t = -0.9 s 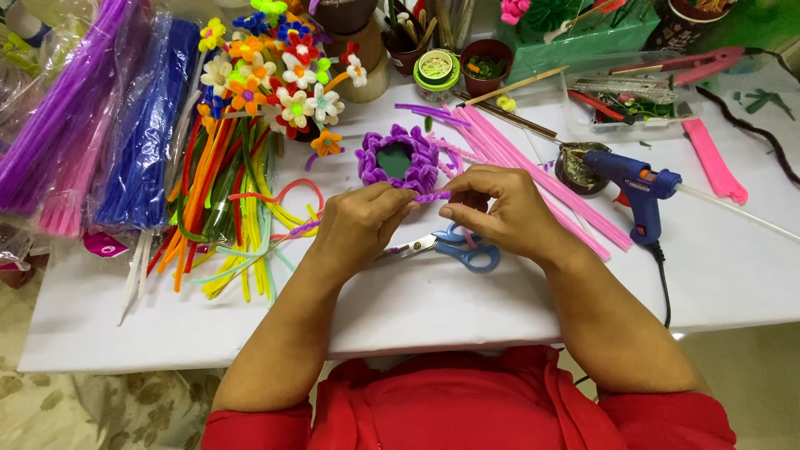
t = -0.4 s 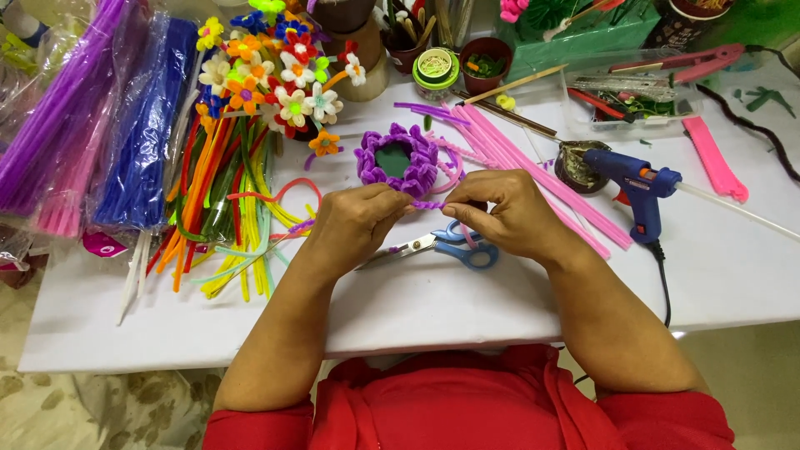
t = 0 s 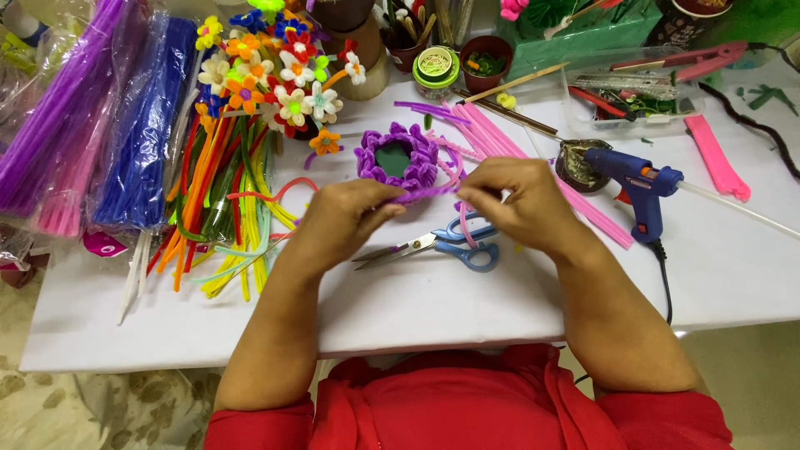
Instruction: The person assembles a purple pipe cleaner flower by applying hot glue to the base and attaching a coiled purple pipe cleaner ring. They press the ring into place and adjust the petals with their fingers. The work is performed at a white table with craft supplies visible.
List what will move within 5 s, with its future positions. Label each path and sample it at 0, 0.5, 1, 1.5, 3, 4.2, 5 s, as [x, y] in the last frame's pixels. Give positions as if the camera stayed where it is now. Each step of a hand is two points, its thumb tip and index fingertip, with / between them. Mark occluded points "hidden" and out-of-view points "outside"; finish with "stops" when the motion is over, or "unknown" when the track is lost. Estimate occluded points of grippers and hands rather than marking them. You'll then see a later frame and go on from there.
purple pipe cleaner flower: [396, 159] [396, 159] [396, 159] [407, 166] [410, 148] [411, 144] [419, 149]
twisted purple pipe cleaner: [419, 194] [440, 209] hidden hidden [476, 154] hidden [521, 226]
left hand: [402, 203]/[404, 195] [420, 212]/[419, 207] [346, 192]/[343, 196] [380, 204]/[376, 192] [368, 175]/[400, 151] [379, 177]/[382, 139] [379, 175]/[380, 136]
right hand: [460, 190]/[453, 193] [433, 211]/[430, 167] [431, 208]/[435, 143] [426, 194]/[437, 135] [441, 184]/[462, 151] [440, 210]/[410, 186] [435, 215]/[409, 183]

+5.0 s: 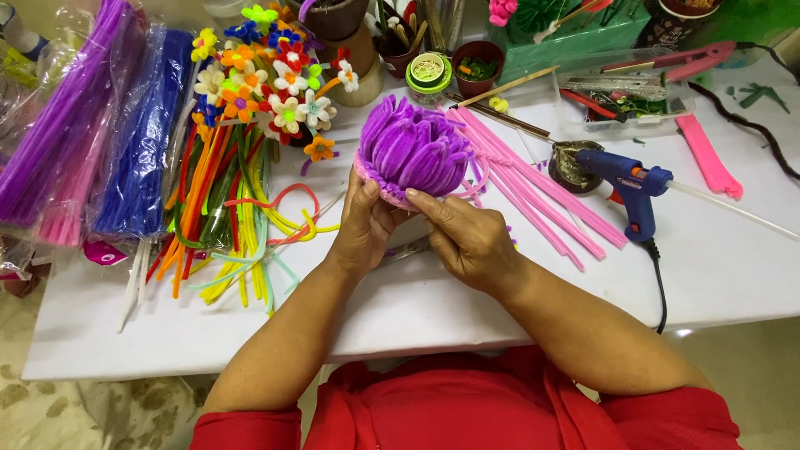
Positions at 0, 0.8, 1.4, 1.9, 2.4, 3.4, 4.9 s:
purple pipe cleaner flower: [411, 153] [410, 152] [410, 156] [407, 160] [387, 155] [402, 166] [366, 135]
coiled purple pipe cleaner ring: [386, 188] [382, 185] [380, 184] [372, 181] [376, 197] [391, 213] [426, 183]
left hand: [374, 179]/[375, 141] [379, 182]/[360, 130] [393, 195]/[364, 134] [392, 184]/[368, 140] [341, 173]/[391, 155] [341, 174]/[399, 175] [333, 170]/[358, 130]
right hand: [430, 218]/[404, 186] [428, 215]/[401, 191] [428, 214]/[399, 192] [424, 219]/[396, 198] [427, 214]/[410, 213] [420, 219]/[422, 218] [473, 198]/[472, 200]

